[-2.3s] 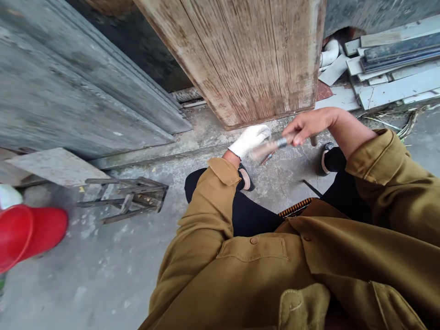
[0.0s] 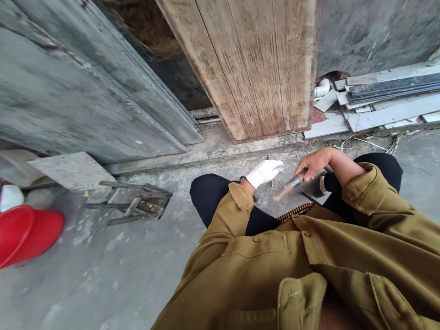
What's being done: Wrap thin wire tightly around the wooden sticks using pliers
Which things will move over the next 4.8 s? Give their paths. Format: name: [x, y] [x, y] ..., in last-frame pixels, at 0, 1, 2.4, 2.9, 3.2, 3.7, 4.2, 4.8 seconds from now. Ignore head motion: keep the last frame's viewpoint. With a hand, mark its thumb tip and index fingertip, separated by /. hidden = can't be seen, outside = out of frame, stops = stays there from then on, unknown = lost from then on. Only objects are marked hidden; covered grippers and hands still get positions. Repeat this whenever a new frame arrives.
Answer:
wooden sticks bound with wire: [297, 180] [297, 136] [298, 134] [294, 182] [298, 134] [294, 184] [299, 140] [295, 151]
thin reddish rod wound with wire: [269, 171] [267, 188] [262, 193] [264, 193] [262, 198] [264, 187] [266, 189] [266, 191]
left hand: [281, 168]/[282, 171] [285, 166]/[285, 167] [280, 163]/[279, 169] [276, 162]/[278, 165] [280, 162]/[281, 167] [276, 160]/[277, 165] [286, 170]/[285, 176] [280, 162]/[280, 168]
right hand: [308, 182]/[305, 179] [297, 142]/[301, 143] [298, 143]/[299, 145] [303, 185]/[301, 183] [300, 144]/[301, 145] [302, 188]/[302, 183] [298, 146]/[300, 147] [299, 158]/[300, 158]

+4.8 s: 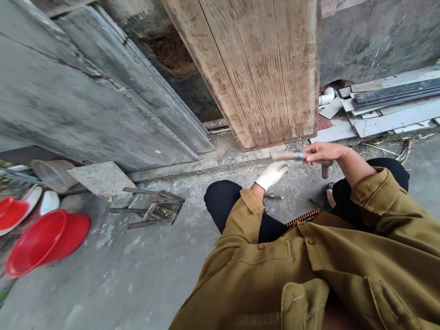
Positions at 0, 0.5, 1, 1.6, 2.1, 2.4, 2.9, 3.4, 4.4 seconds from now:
wooden sticks bound with wire: [301, 157] [304, 173] [309, 136] [298, 177] [305, 147] [304, 186] [307, 145] [300, 166] [309, 136]
left hand: [287, 168]/[287, 174] [285, 170]/[286, 175] [289, 169]/[289, 175] [286, 167]/[287, 172] [295, 175]/[294, 182] [286, 168]/[287, 172] [293, 172]/[293, 178] [284, 164]/[285, 169] [291, 168]/[291, 174]
right hand: [305, 163]/[306, 163] [309, 176]/[310, 175] [305, 145]/[310, 146] [306, 182]/[305, 179] [307, 153]/[310, 153] [313, 188]/[312, 184] [308, 151]/[311, 151] [307, 173]/[306, 170] [305, 143]/[310, 145]

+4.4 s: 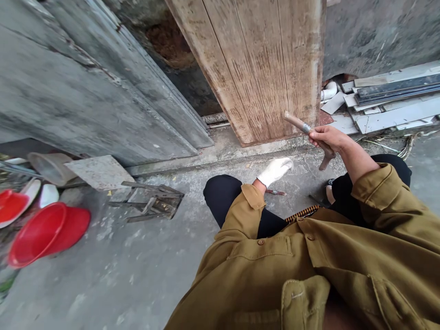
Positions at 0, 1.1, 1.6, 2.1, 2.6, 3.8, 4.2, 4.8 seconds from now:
wooden sticks bound with wire: [309, 131] [302, 159] [299, 152] [301, 182] [306, 141] [301, 181] [314, 130] [303, 154]
left hand: [291, 164]/[290, 170] [295, 169]/[293, 175] [288, 162]/[290, 167] [291, 168]/[288, 172] [298, 170]/[296, 177] [287, 161]/[285, 168] [298, 169]/[292, 177] [283, 157]/[283, 164]
right hand: [305, 139]/[310, 140] [308, 163]/[310, 163] [302, 161]/[306, 160] [310, 186]/[311, 181] [308, 148]/[311, 148] [313, 187]/[309, 182] [310, 137]/[313, 139] [312, 162]/[309, 161]

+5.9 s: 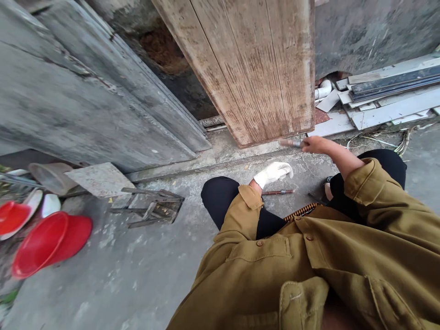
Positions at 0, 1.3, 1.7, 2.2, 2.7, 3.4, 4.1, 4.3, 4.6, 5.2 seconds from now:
wooden sticks bound with wire: [300, 143] [300, 164] [304, 133] [299, 166] [298, 149] [303, 137] [309, 126] [303, 160] [295, 158] [299, 182]
thin reddish rod wound with wire: [278, 192] [279, 193] [281, 195] [280, 196] [281, 196] [281, 193] [281, 190] [284, 190] [291, 190] [295, 193]
left hand: [293, 170]/[290, 176] [289, 163]/[290, 166] [293, 166]/[295, 172] [286, 162]/[289, 163] [292, 169]/[292, 174] unknown
right hand: [303, 152]/[306, 151] [310, 173]/[307, 169] [300, 140]/[305, 142] [309, 173]/[304, 170] [302, 155]/[304, 154] [303, 143]/[306, 143] [308, 132]/[310, 134] [308, 165]/[309, 163] [302, 167]/[302, 165] [309, 189]/[309, 183]

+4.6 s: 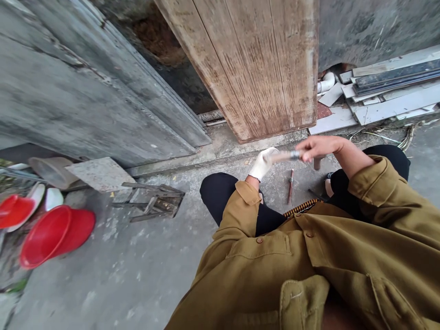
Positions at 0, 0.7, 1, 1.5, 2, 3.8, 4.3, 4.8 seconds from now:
wooden sticks bound with wire: [296, 154] [299, 178] [308, 124] [297, 175] [301, 170] [292, 142] [298, 148] [293, 122]
thin reddish rod wound with wire: [291, 187] [295, 189] [296, 187] [302, 189] [304, 186] [303, 184] [303, 183] [300, 183]
left hand: [280, 154]/[280, 159] [282, 159]/[282, 163] [289, 160]/[287, 166] [279, 154]/[278, 159] [289, 166]/[286, 170] [281, 156]/[282, 162] [284, 161]/[284, 164] [289, 160]/[290, 165]
right hand: [302, 163]/[303, 161] [310, 186]/[309, 179] [306, 134]/[309, 134] [306, 180]/[307, 174] [309, 173]/[310, 168] [296, 155]/[301, 152] [304, 155]/[306, 150] [293, 129]/[300, 129]

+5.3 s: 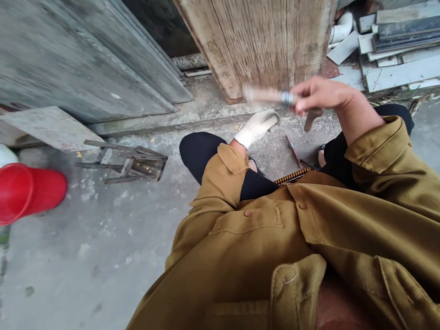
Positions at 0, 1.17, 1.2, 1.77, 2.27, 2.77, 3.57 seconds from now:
wooden sticks bound with wire: [289, 97] [291, 142] [291, 143] [292, 110] [303, 69] [292, 142] [289, 101]
thin reddish rod wound with wire: [294, 151] [289, 159] [289, 159] [287, 156] [284, 155] [274, 153] [273, 153]
left hand: [278, 118]/[279, 125] [276, 126]/[274, 130] [275, 126]/[273, 130] [282, 129]/[281, 136] [280, 120]/[280, 129] [275, 119]/[273, 125] [280, 126]/[278, 132]
right hand: [290, 116]/[294, 112] [301, 140]/[302, 140] [301, 144]/[303, 144] [297, 116]/[299, 115] [301, 85]/[308, 88] [296, 137]/[298, 130] [292, 117]/[298, 114]

